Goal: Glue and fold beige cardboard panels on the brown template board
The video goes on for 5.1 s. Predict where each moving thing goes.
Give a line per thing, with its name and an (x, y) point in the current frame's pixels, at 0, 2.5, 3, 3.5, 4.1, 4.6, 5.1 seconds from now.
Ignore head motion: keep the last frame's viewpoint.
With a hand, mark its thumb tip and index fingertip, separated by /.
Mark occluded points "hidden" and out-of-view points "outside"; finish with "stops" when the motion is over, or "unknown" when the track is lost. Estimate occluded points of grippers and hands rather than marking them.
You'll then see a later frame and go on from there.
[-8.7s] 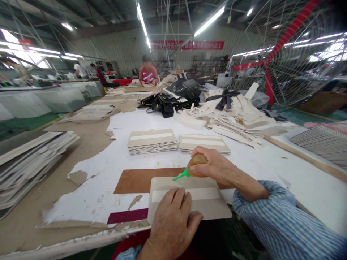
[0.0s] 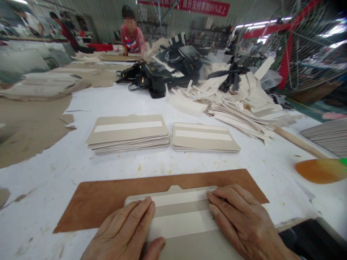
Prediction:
beige cardboard panel with tab: (182, 225) (177, 226) (188, 215) (180, 210) (178, 213) (171, 210) (191, 194)
white reinforcing strip: (178, 198) (173, 199) (184, 192) (177, 188) (174, 190) (168, 187) (190, 171)
right hand: (215, 205)/(207, 198) (224, 205)/(217, 202) unknown

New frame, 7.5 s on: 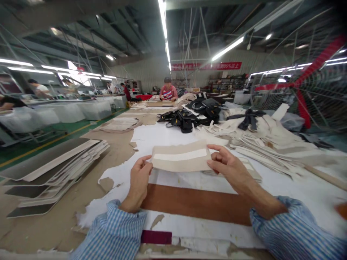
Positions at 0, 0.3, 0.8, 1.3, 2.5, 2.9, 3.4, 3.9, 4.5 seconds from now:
amber glue bottle with green nozzle: (342, 211) (342, 211) (342, 211) (342, 211) (310, 205) (229, 200) (208, 190) (204, 188) (200, 185)
beige cardboard panel with tab: (181, 157) (217, 222) (220, 225) (230, 223) (217, 223) (217, 226) (215, 224) stops
left hand: (153, 163)/(152, 160) (180, 231)/(187, 231) (175, 241)/(183, 239) (208, 249)/(213, 242) (225, 247)/(220, 226) (228, 248)/(219, 227) (230, 249)/(219, 229) stops
right hand: (208, 163)/(207, 151) (259, 237)/(253, 234) (255, 240)/(249, 243) (320, 237)/outside (303, 205)/(296, 188) (226, 211)/(227, 195) (200, 194)/(201, 185) (197, 191)/(198, 184) (197, 187)/(199, 185)

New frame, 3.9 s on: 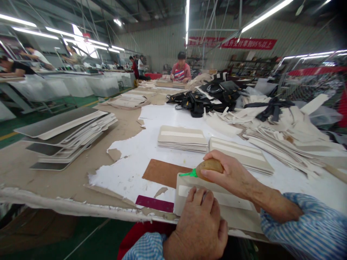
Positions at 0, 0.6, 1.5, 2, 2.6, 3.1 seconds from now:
amber glue bottle with green nozzle: (209, 169) (206, 165) (211, 162) (220, 164) (228, 165) (241, 167)
left hand: (227, 222)/(218, 206) (227, 223)/(218, 204) (223, 222)/(218, 202) (221, 221)/(217, 202) (220, 219)/(217, 201) (217, 217)/(217, 200)
right hand: (203, 170)/(204, 164) (203, 166)/(206, 164) (209, 164)/(211, 163) (218, 164)/(219, 162) (228, 166)/(228, 164) (242, 168)/(241, 166)

